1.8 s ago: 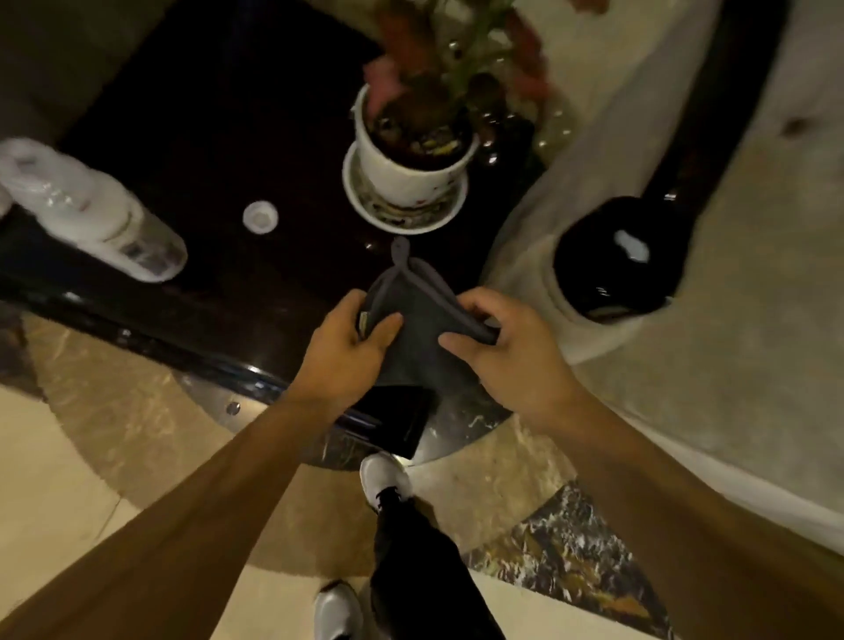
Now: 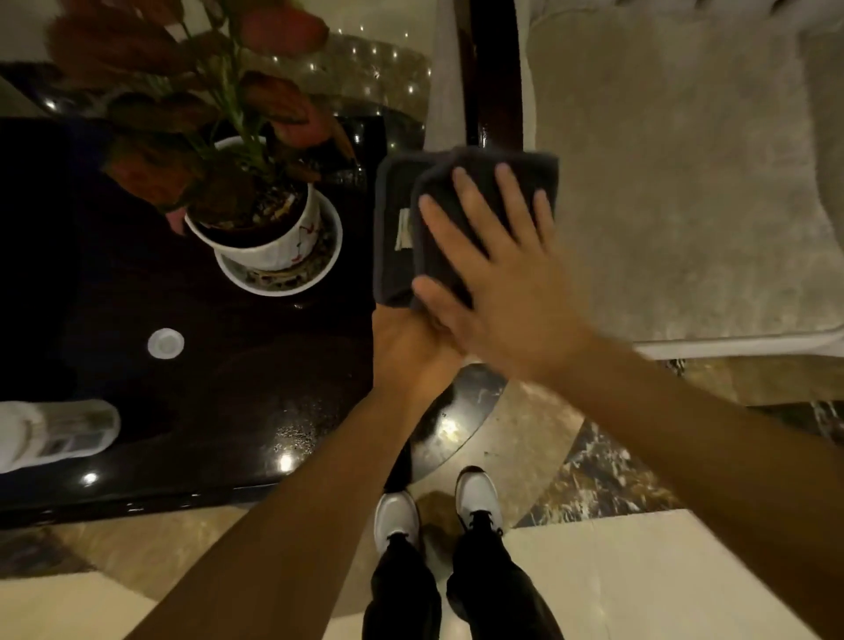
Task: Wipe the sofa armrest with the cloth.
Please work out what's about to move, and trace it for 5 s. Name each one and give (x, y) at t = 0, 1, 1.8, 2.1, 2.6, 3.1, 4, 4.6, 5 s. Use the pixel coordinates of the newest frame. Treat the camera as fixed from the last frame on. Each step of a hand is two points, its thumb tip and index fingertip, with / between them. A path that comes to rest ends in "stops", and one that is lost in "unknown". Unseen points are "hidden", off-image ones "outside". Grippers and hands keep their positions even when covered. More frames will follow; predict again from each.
dark gray cloth: (455, 227) outside outside outside outside outside outside outside outside
left hand: (466, 294)/(448, 271) outside outside outside outside outside outside outside outside
right hand: (422, 273)/(432, 197) outside outside outside outside outside outside outside outside

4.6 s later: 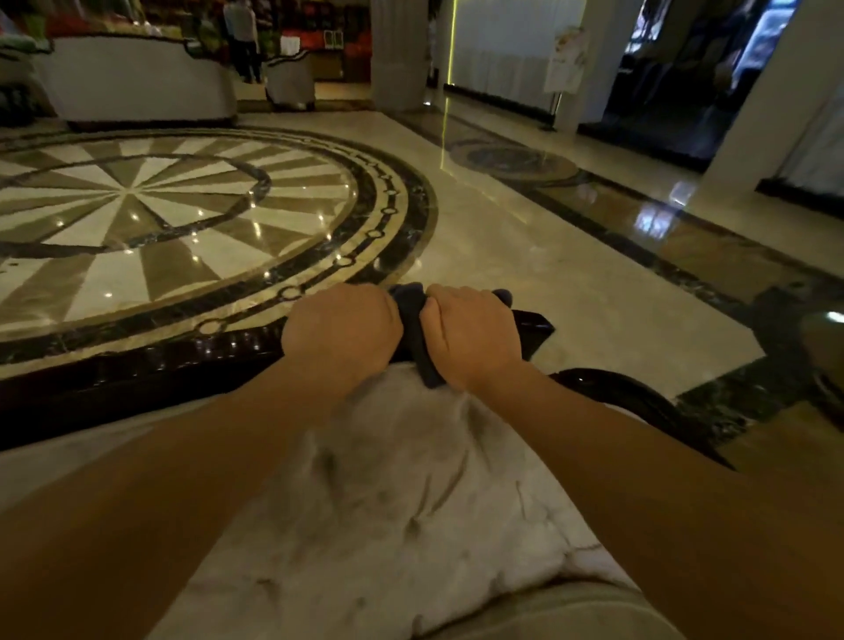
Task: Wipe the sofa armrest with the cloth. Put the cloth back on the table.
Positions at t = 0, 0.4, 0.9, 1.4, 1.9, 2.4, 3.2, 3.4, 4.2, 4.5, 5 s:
dark gray cloth: (427, 327) (505, 366) (647, 404) outside outside outside outside outside hidden hidden hidden
left hand: (385, 303)/(372, 301) (539, 309)/(517, 315) (590, 371)/(570, 367) outside/(826, 548) outside outside outside outside unknown
right hand: (424, 317)/(434, 323) (513, 359)/(511, 356) (659, 399)/(663, 404) outside outside outside outside outside unknown

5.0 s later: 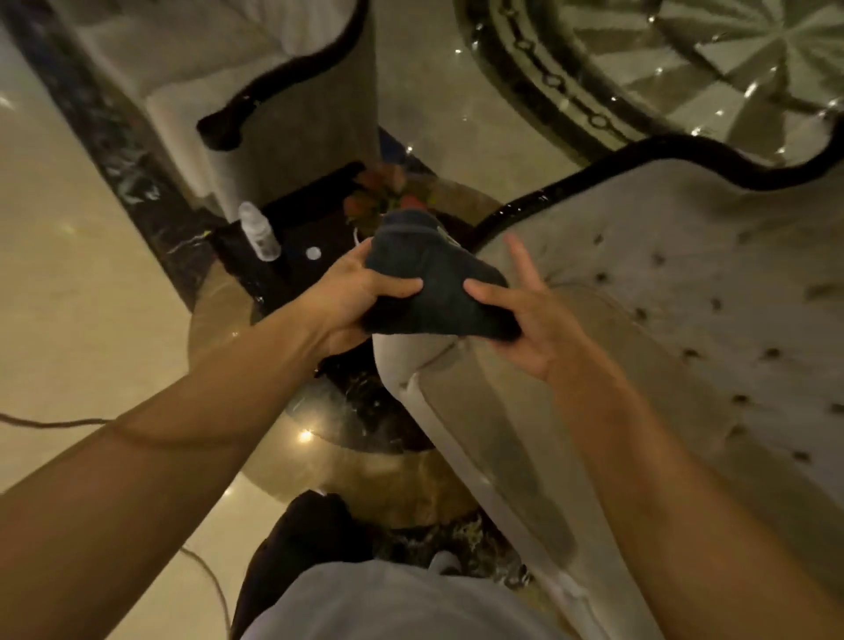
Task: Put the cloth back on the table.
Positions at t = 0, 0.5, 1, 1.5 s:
dark gray cloth: (435, 282) (202, 234) (260, 236) (319, 318)
left hand: (424, 286)/(420, 230) (171, 234)/(169, 230) (242, 216)/(246, 215) (307, 302)/(311, 296)
right hand: (462, 294)/(490, 242) (212, 230)/(226, 226) (277, 233)/(284, 238) (330, 329)/(337, 323)

